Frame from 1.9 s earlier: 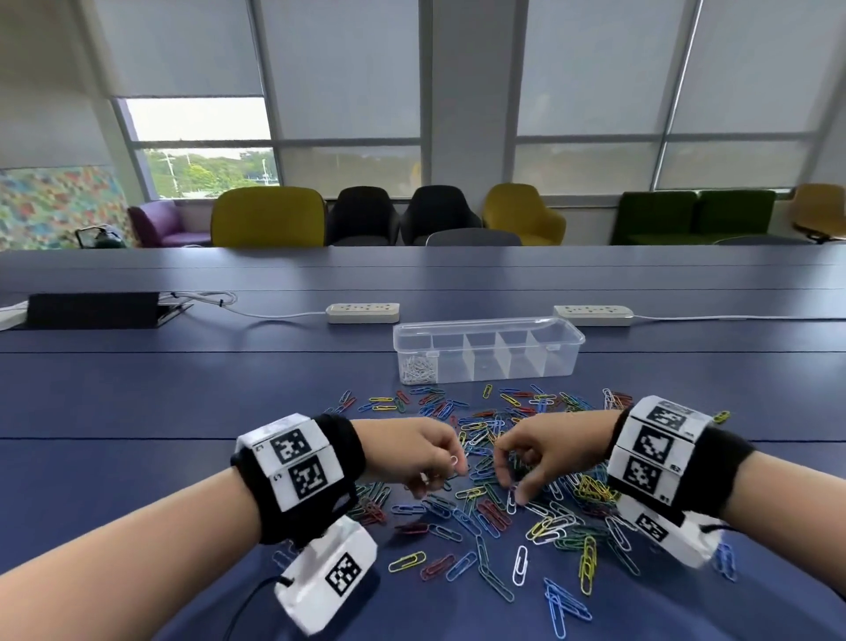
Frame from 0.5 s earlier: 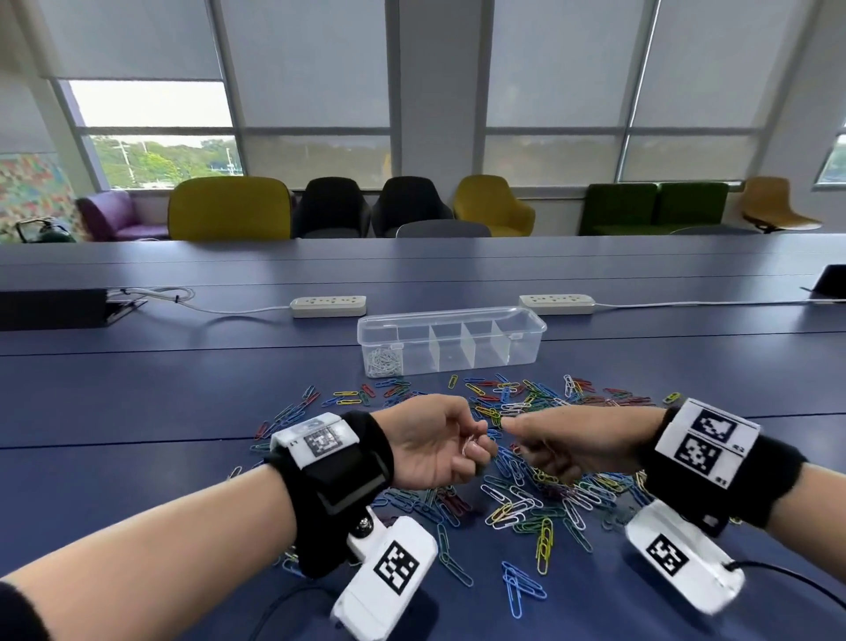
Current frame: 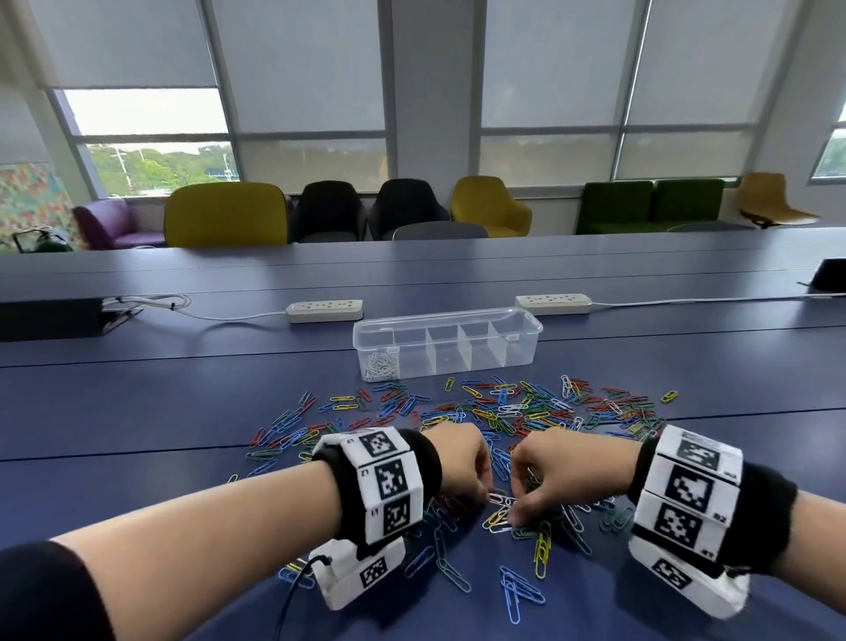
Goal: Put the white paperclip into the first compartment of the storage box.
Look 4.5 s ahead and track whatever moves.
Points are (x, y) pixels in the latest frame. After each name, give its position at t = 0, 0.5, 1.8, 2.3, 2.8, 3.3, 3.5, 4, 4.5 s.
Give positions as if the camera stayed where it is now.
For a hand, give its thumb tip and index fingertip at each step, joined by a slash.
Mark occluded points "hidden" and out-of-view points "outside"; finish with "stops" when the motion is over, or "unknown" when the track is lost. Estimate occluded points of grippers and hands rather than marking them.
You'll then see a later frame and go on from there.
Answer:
left hand: (486, 493)/(485, 486) (445, 436)/(437, 430) (369, 349)/(361, 347) (391, 327)/(393, 336) (415, 338)/(408, 345) (429, 439)/(421, 432) (424, 437)/(417, 433) (407, 439)/(412, 423) (413, 410)/(416, 412)
right hand: (499, 520)/(518, 503) (494, 505)/(504, 504) (414, 332)/(419, 317) (443, 352)/(426, 335) (447, 380)/(437, 379) (457, 419)/(462, 416) (465, 422)/(477, 426) (472, 400)/(445, 393) (455, 453)/(440, 452)

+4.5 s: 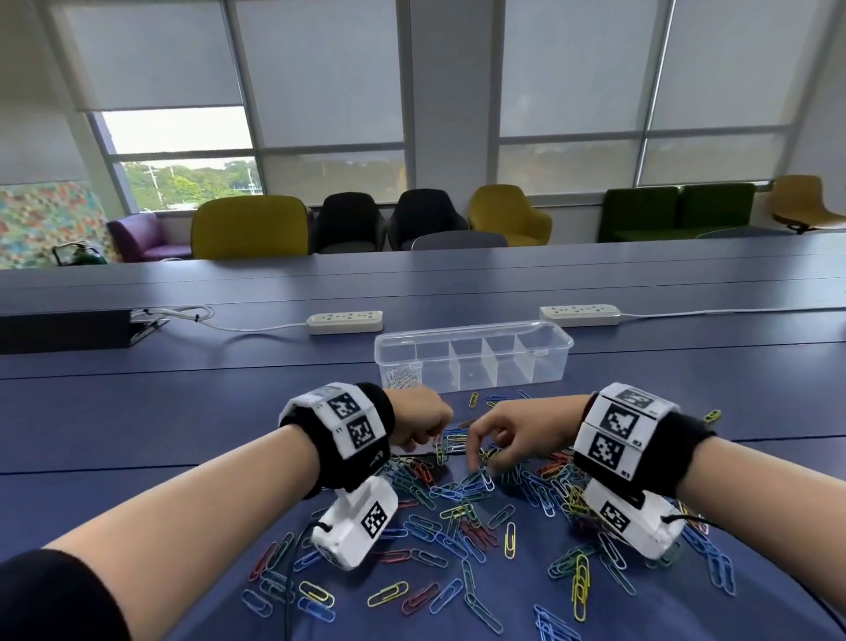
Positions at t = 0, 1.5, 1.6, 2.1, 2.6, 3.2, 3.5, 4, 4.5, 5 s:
white paperclip: hidden (437, 413) (438, 411) (412, 403) (425, 409) hidden hidden hidden hidden hidden
left hand: (437, 427)/(441, 431) (442, 406)/(437, 412) (442, 401)/(435, 405) (419, 396)/(430, 399) (424, 382)/(452, 380) (395, 322)/(422, 323) (401, 348)/(417, 358) (487, 367)/(489, 369) (519, 459)/(527, 450) (509, 469)/(514, 457)
right hand: (482, 475)/(466, 474) (481, 384)/(457, 402) (447, 390)/(446, 422) (461, 399)/(470, 431) (411, 365)/(414, 384) (487, 354)/(479, 351) (505, 363)/(469, 344) (538, 425)/(534, 427) (616, 539)/(623, 523) (607, 509)/(606, 504)

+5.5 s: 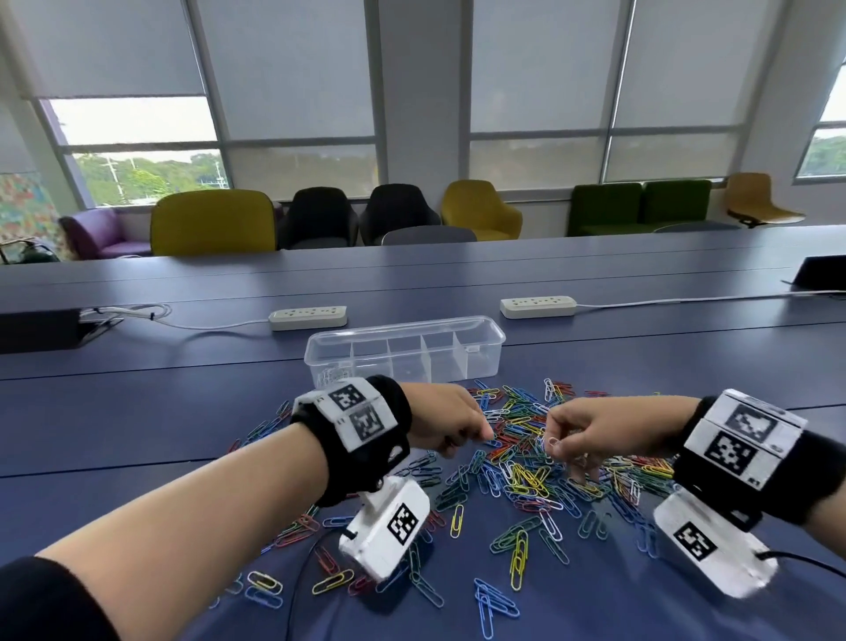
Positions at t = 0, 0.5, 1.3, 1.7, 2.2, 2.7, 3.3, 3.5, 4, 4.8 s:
bunch of white paperclips: hidden hidden (415, 418) (440, 426) hidden hidden (424, 403) (425, 421) (420, 406) hidden
left hand: (480, 435)/(484, 440) (553, 529)/(548, 515) (434, 403)/(421, 403) (446, 395)/(471, 390) (447, 391)/(442, 390) (460, 438)/(453, 432) (451, 400)/(446, 394) (448, 415)/(446, 399) (457, 390)/(438, 388) (485, 447)/(487, 452)
right hand: (554, 451)/(552, 451) (554, 467)/(555, 483) (545, 468)/(554, 470) (425, 403)/(426, 397) (498, 446)/(495, 447) (498, 475)/(516, 473) (509, 433)/(504, 429) (519, 434)/(514, 435) (502, 485)/(516, 477) (520, 431)/(515, 448)

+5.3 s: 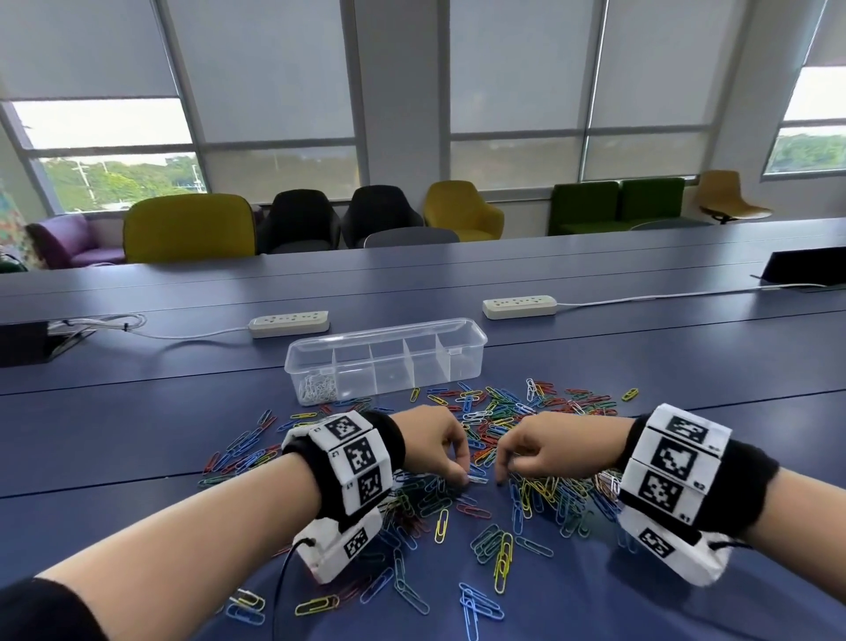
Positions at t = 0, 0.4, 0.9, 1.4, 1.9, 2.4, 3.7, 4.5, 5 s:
bunch of white paperclips: hidden hidden (362, 431) (380, 434) hidden hidden hidden (384, 415) (373, 416)
white paperclip: hidden hidden hidden hidden hidden hidden (402, 392) (423, 384) (401, 386)
left hand: (471, 476)/(462, 471) (447, 463)/(429, 462) (384, 397)/(377, 400) (381, 402)/(408, 400) (463, 367)/(452, 404) (477, 418)/(465, 411) (399, 388)/(382, 389) (417, 381)/(408, 385) (386, 385)/(390, 390)
right hand: (502, 464)/(491, 483) (467, 480)/(471, 467) (458, 469)/(471, 475) (357, 397)/(356, 398) (493, 396)/(486, 396) (477, 396)/(465, 391) (471, 401)/(478, 395) (432, 380)/(414, 378) (388, 364)/(394, 372)

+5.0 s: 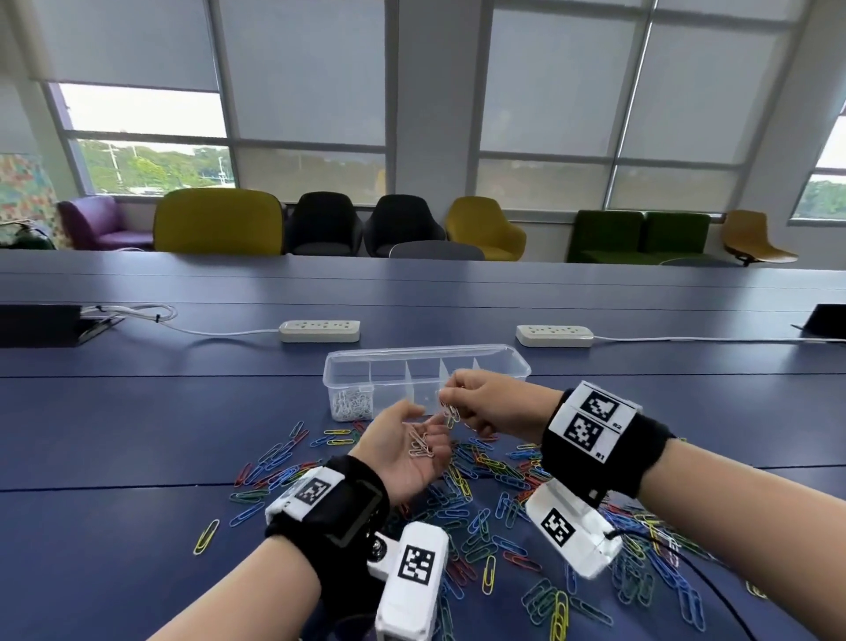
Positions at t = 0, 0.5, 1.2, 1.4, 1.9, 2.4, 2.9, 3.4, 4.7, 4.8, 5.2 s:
white paperclip: (451, 415) (413, 409) hidden hidden hidden hidden hidden hidden hidden hidden hidden
bunch of white paperclips: hidden hidden hidden hidden hidden hidden hidden hidden (503, 444) (504, 449) (522, 470)
left hand: (433, 412)/(440, 419) (417, 411)/(442, 406) (360, 356)/(378, 367) (359, 366)/(363, 379) (519, 416)/(521, 417) (540, 475)/(555, 462) (536, 466)/(552, 461) (532, 470)/(538, 460) (515, 425)/(515, 431) (514, 431)/(517, 436) (510, 433)/(519, 431)
right hand: (437, 390)/(445, 400) (399, 386)/(398, 396) (485, 391)/(461, 371) (471, 400)/(450, 370) (595, 462)/(598, 464) (669, 564)/(654, 522) (627, 514)/(641, 513) (623, 489)/(610, 476) (575, 497)/(583, 496) (574, 492)/(587, 494) (570, 445)/(583, 457)

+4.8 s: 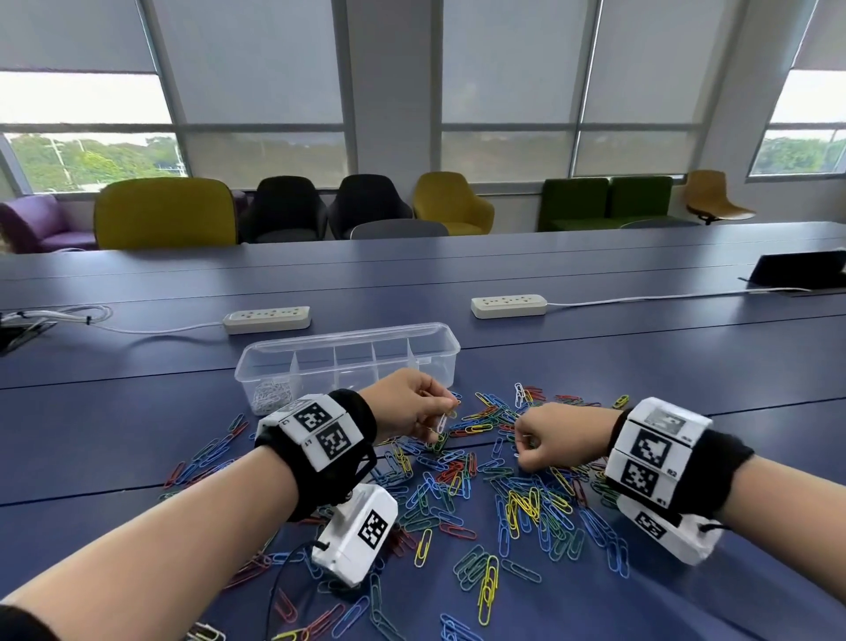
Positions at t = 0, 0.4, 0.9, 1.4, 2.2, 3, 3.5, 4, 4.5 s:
bunch of white paperclips: (442, 423) (462, 441) (464, 417) (466, 392) hidden (417, 396) (398, 394) (398, 407) (349, 400)
left hand: (452, 404)/(453, 409) (448, 407)/(459, 404) (446, 375)/(466, 367) (468, 370)/(491, 369) (493, 455)/(477, 454) (440, 377)/(424, 383) (414, 374)/(404, 376) (420, 385)/(442, 372) (329, 362)/(383, 373)
right hand: (514, 458)/(526, 459) (507, 413)/(519, 423) (523, 380)/(511, 389) (469, 355)/(450, 344) (524, 437)/(525, 420) (505, 396)/(524, 368) (493, 361)/(508, 329) (390, 389)/(413, 372) (359, 351)/(360, 356)

